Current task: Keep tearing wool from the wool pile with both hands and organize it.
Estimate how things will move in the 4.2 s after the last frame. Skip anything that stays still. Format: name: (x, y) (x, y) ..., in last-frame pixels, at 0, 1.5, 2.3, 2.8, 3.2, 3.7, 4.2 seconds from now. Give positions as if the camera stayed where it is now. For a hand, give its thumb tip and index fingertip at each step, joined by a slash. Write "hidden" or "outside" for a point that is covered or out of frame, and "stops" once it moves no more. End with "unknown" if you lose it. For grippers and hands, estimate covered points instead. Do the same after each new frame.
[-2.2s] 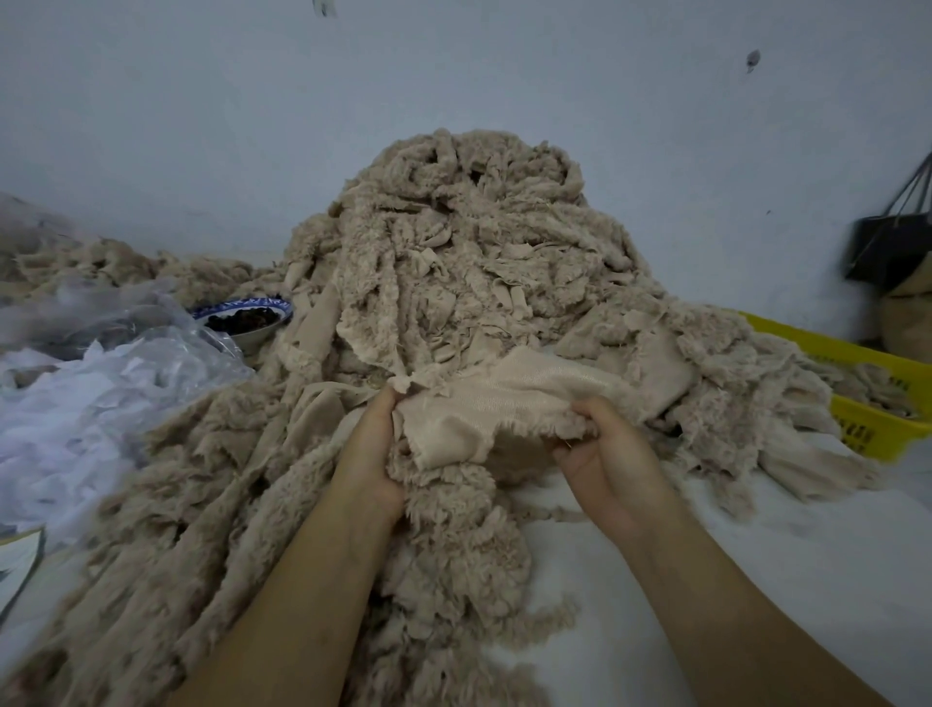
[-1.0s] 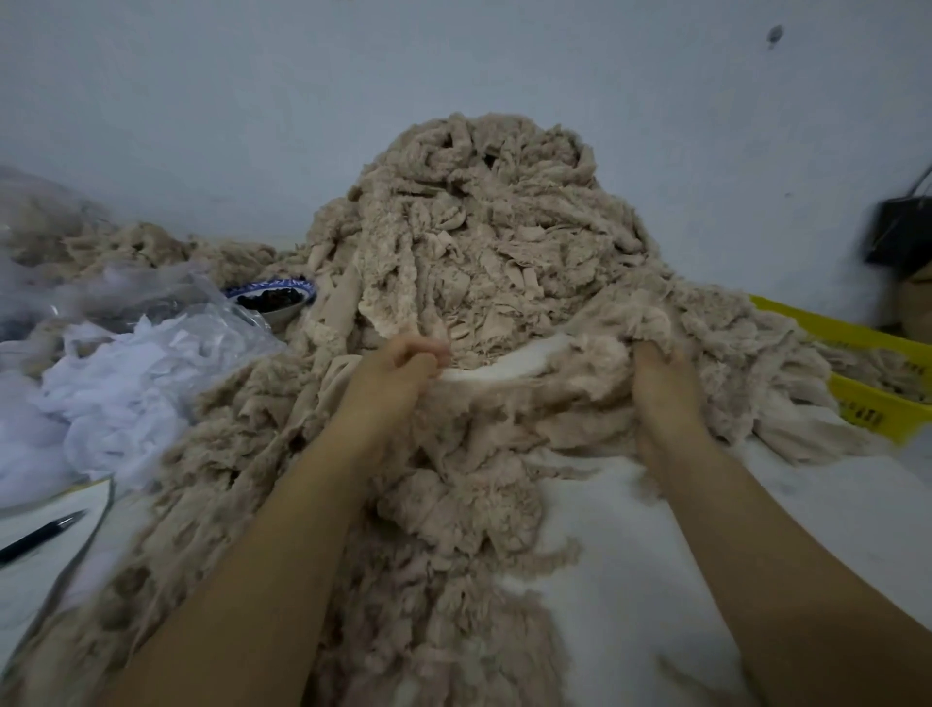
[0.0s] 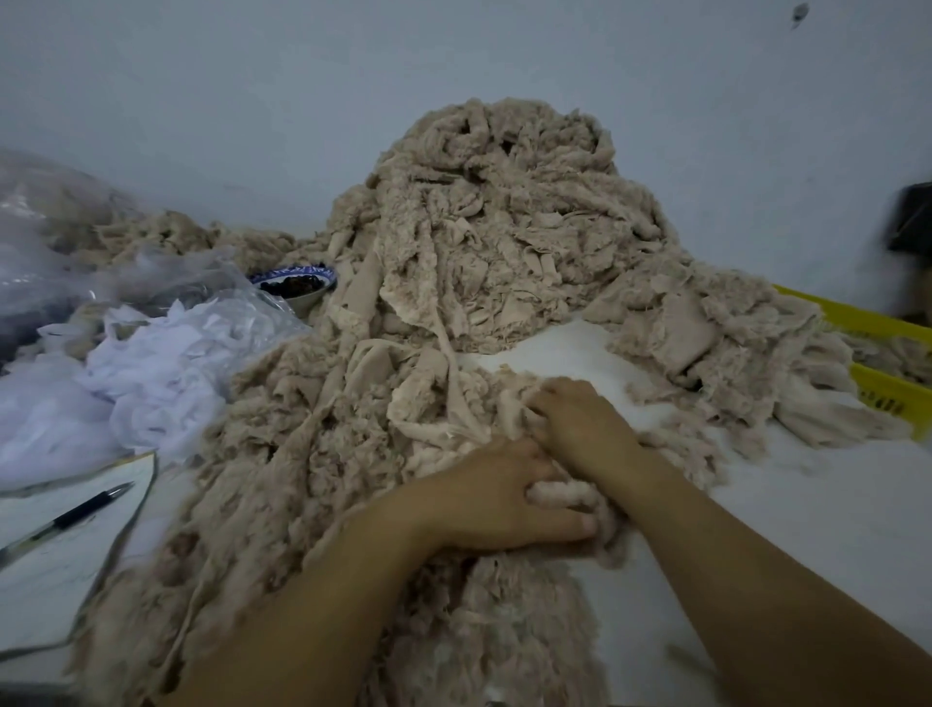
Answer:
beige fleece fabric piece: (502, 445) (486, 424) (503, 406) (509, 438) (532, 457) (535, 401) (515, 394)
left hand: (595, 520)/(572, 501) (466, 286)/(431, 304) (380, 264)/(418, 290) (441, 285)/(456, 310) (507, 418)/(494, 422) (446, 391)/(422, 393) (368, 320)/(392, 314)
right hand: (531, 424)/(529, 407) (512, 393)/(509, 431) (628, 347)/(599, 367) (610, 351)/(625, 383) (533, 381)/(529, 392) (669, 337)/(642, 331) (636, 372)/(633, 374)

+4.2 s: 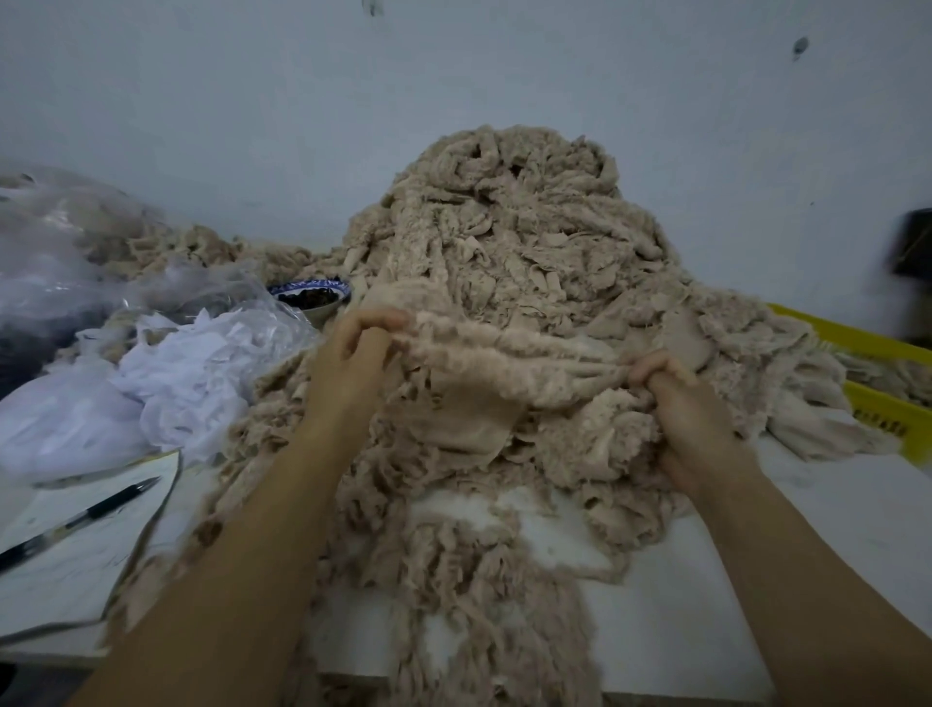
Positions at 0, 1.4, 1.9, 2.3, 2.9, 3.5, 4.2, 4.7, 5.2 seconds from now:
beige fleece fabric piece: (517, 401) (471, 417) (483, 413) (516, 427) (523, 396) (544, 428) (545, 436) (536, 414) (541, 422)
left hand: (383, 330)/(405, 324) (425, 340)/(426, 293) (420, 328)/(418, 285) (396, 350)/(401, 336) (469, 320)/(502, 328) (512, 348)/(522, 372) (498, 350)/(481, 356) (476, 345)/(496, 369) (532, 349)/(527, 359)
right hand: (632, 383)/(628, 385) (474, 384)/(489, 367) (511, 392)/(480, 411) (603, 355)/(548, 369) (555, 294)/(522, 327) (548, 329)/(525, 351) (561, 364)/(586, 406) (551, 317)/(523, 336) (525, 343)/(513, 356)

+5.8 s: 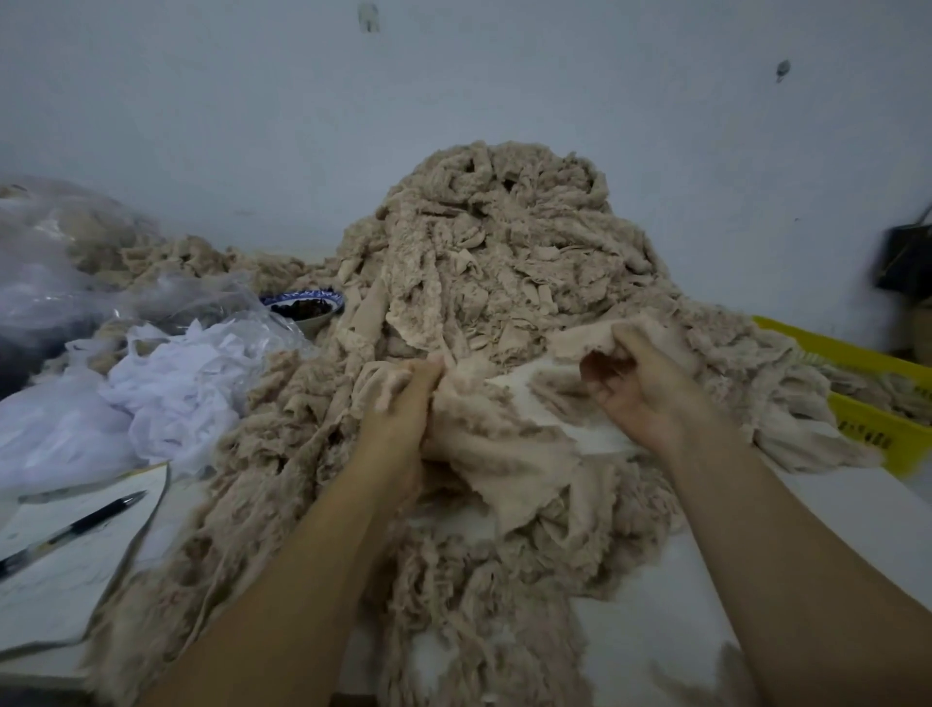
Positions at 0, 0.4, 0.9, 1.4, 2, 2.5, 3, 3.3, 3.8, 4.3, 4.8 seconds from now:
beige fleece fabric piece: (502, 445) (531, 424) (541, 432) (521, 437) (484, 422) (514, 419) (496, 443) (501, 419) (531, 426) (502, 417) (516, 433)
left hand: (441, 348)/(458, 375) (491, 347)/(536, 399) (514, 379)/(517, 369) (509, 370)/(532, 371) (391, 328)/(431, 320) (454, 322)/(464, 330) (386, 356)/(398, 346) (350, 355)/(362, 348) (458, 341)/(520, 378) (470, 367)/(499, 376) (481, 402)/(416, 427)
right hand: (607, 328)/(607, 342) (558, 356)/(554, 348) (582, 385)/(573, 395) (546, 403)/(522, 413) (499, 402)/(507, 434) (558, 343)/(559, 356) (561, 415)/(560, 431) (618, 339)/(589, 351) (575, 289)/(542, 305) (586, 293)/(558, 298) (558, 282)/(540, 317)

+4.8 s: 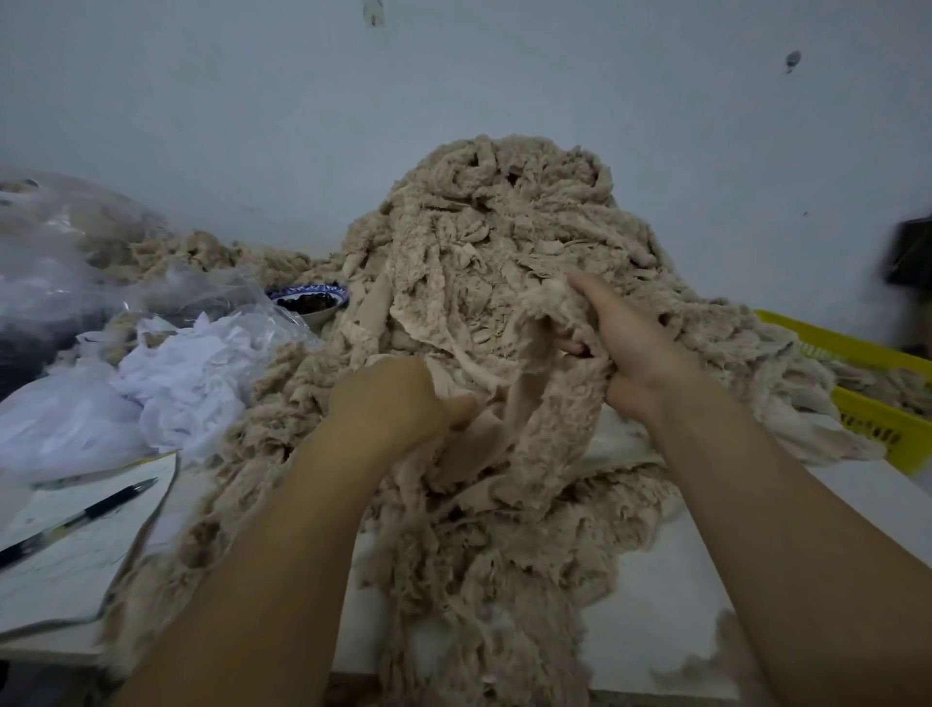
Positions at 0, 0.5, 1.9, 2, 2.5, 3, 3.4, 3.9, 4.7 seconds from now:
beige fleece fabric piece: (517, 423) (476, 398) (484, 432) (482, 434) (467, 414) (469, 406) (509, 418) (526, 439) (467, 406)
left hand: (483, 392)/(418, 417) (380, 320)/(399, 317) (411, 347)/(426, 366) (391, 337)/(424, 359) (417, 327)/(469, 336) (355, 315)/(383, 309) (502, 371)/(500, 401) (533, 361)/(480, 369) (351, 333)/(377, 321)
right hand: (559, 273)/(541, 308) (541, 361)/(554, 379) (516, 373)/(531, 396) (501, 392)/(510, 417) (476, 392)/(478, 377) (555, 361)/(540, 361) (563, 323)/(551, 306) (556, 377)/(555, 410) (595, 357)/(585, 367)

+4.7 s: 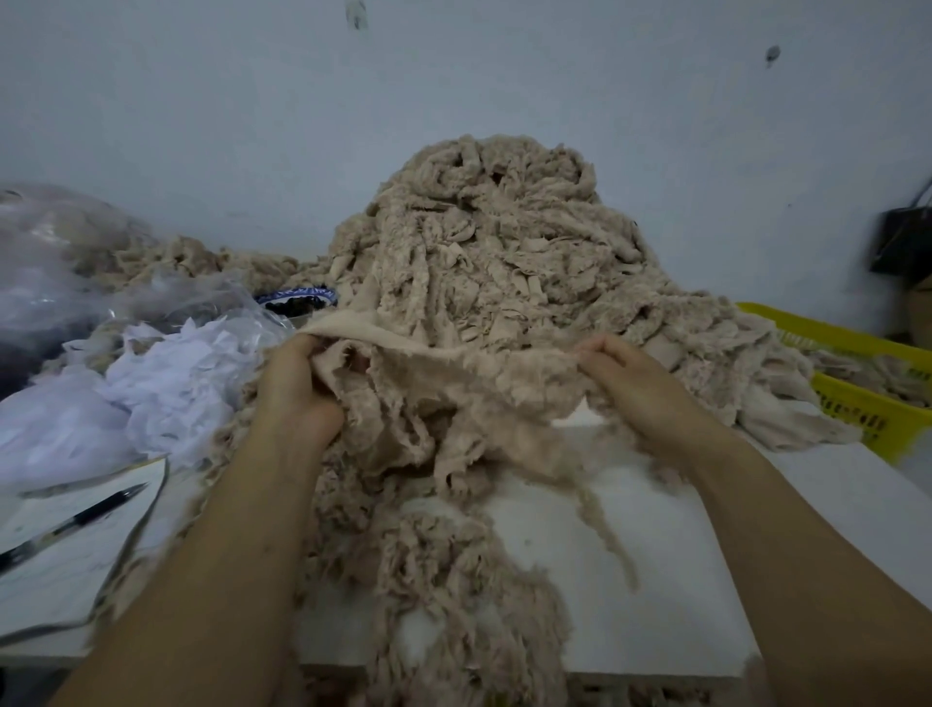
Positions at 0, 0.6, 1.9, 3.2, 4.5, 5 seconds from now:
beige fleece fabric piece: (451, 401) (459, 384) (482, 388) (463, 414) (465, 446) (505, 432)
left hand: (336, 333)/(361, 320) (364, 318)/(406, 341) (374, 343)/(380, 338) (413, 329)/(411, 367) (492, 361)/(513, 385) (449, 371)/(457, 385)
right hand: (574, 350)/(565, 360) (612, 320)/(590, 311) (592, 319)/(576, 319) (536, 336)/(539, 324) (471, 345)/(470, 382) (575, 322)/(559, 343)

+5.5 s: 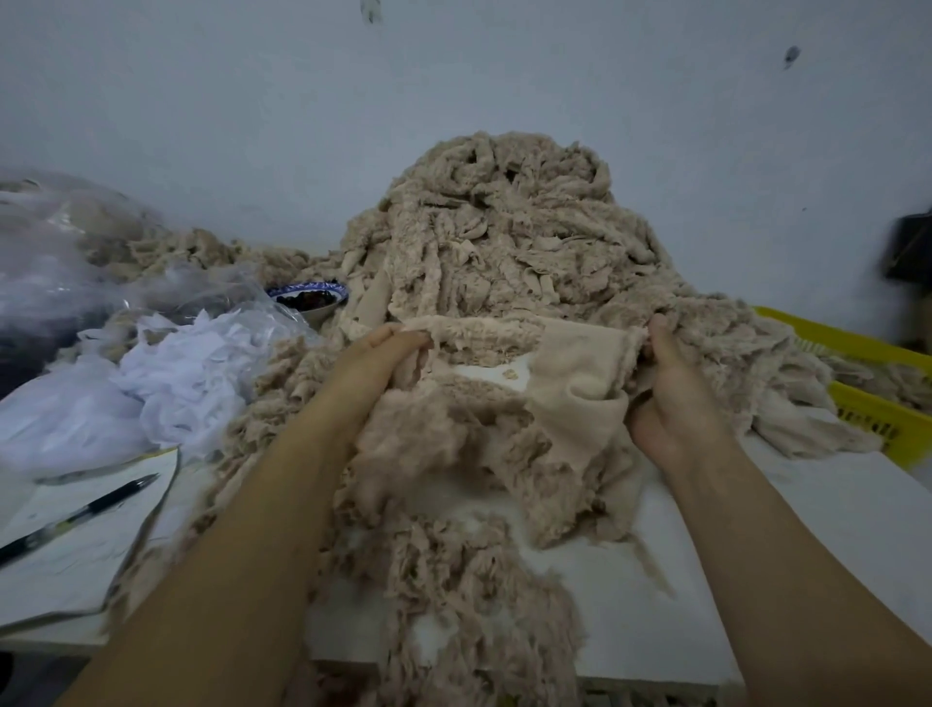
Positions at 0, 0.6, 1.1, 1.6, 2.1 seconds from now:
beige fleece fabric piece: (524, 408) (483, 438) (511, 424) (523, 421) (492, 443)
left hand: (425, 333)/(426, 353) (482, 324)/(477, 325) (462, 341)/(475, 342) (380, 343)/(390, 345) (411, 338)/(423, 320)
right hand: (646, 311)/(619, 329) (454, 402)/(479, 402) (549, 355)/(527, 356) (629, 343)/(606, 343) (546, 364)/(569, 405)

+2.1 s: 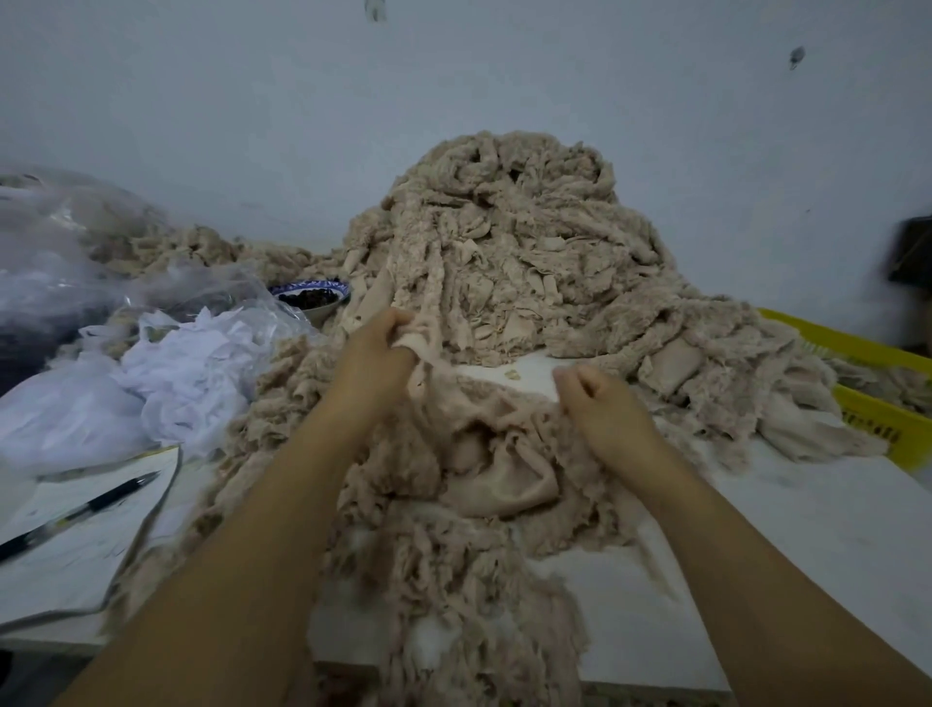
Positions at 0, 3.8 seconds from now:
beige fleece fabric piece: (495, 445) (537, 443)
left hand: (414, 338)/(426, 320) (474, 367)/(487, 370)
right hand: (550, 365)/(573, 407) (570, 339)/(541, 348)

